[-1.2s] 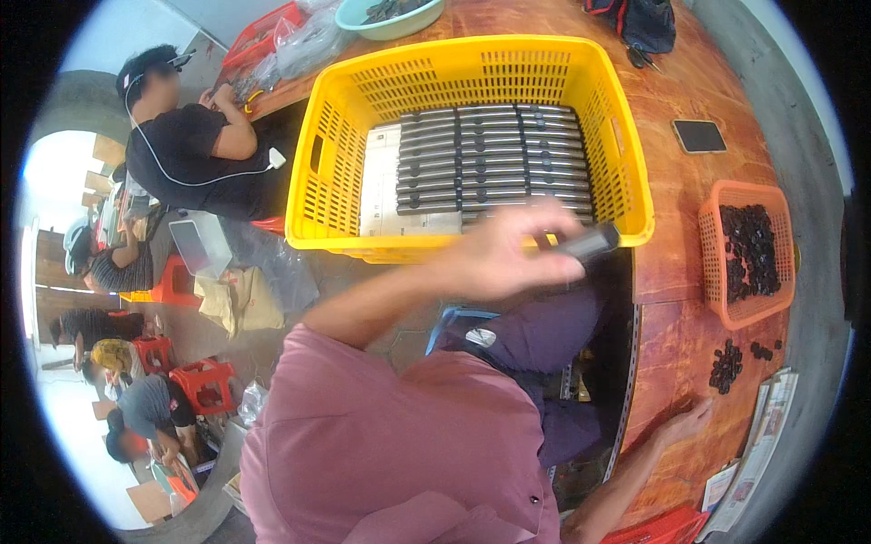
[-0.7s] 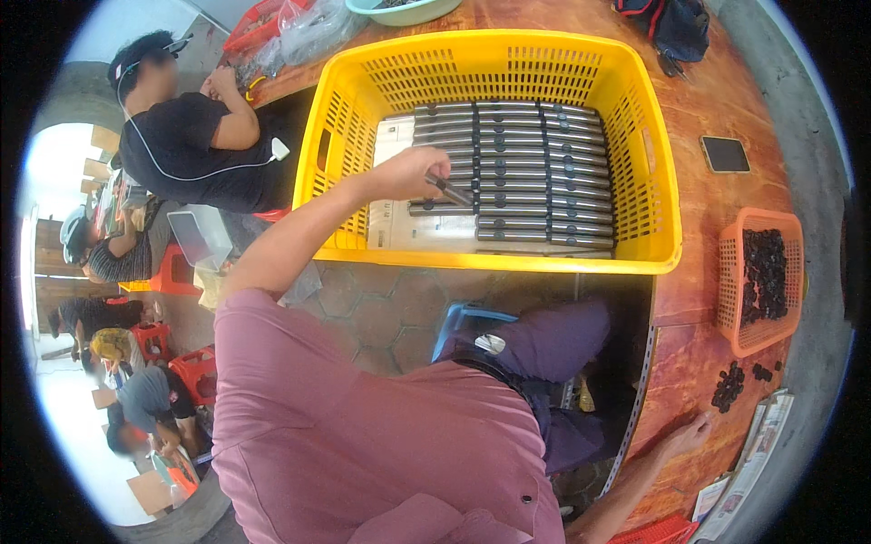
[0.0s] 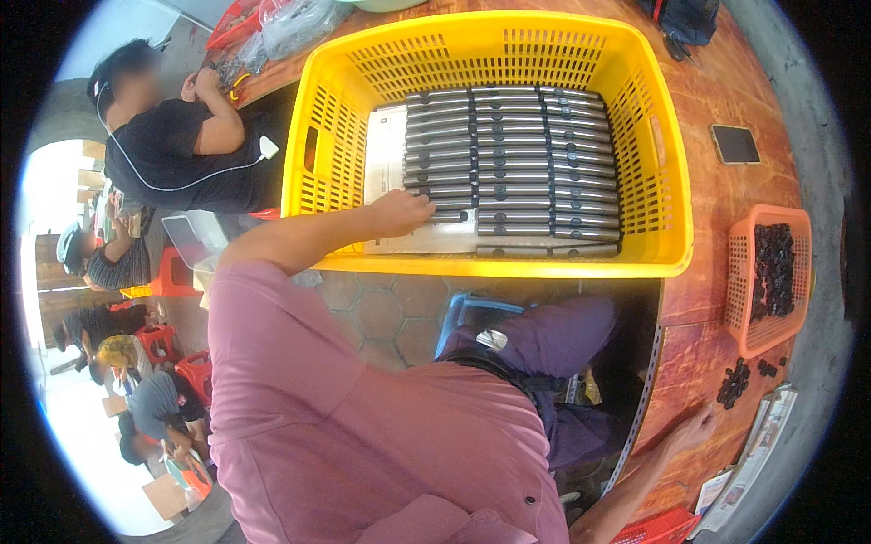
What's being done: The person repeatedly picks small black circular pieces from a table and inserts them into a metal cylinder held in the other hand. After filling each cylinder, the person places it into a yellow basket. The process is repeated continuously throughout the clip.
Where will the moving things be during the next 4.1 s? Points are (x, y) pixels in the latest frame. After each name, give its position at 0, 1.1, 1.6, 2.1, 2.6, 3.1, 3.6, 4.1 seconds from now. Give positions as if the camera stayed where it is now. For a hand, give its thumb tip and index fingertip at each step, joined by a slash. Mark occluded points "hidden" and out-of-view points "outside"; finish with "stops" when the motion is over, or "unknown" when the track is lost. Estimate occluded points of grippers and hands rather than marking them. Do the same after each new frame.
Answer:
metal cylinder with black ends: hidden hidden hidden outside outside (627, 530) outside (686, 410)
left hand: (419, 226)/(420, 211) (453, 226)/(451, 209) (461, 199)/(450, 186) (547, 233)/(547, 224) (670, 377)/(675, 375) (678, 372)/(680, 367) (676, 378)/(680, 373) (685, 413)/(698, 399)
right hand: (711, 403)/(709, 406) (712, 398)/(710, 403) (708, 400)/(703, 403) (696, 394)/(694, 394) (661, 519)/(665, 516) (613, 529)/(612, 528) outside (666, 420)/(670, 410)

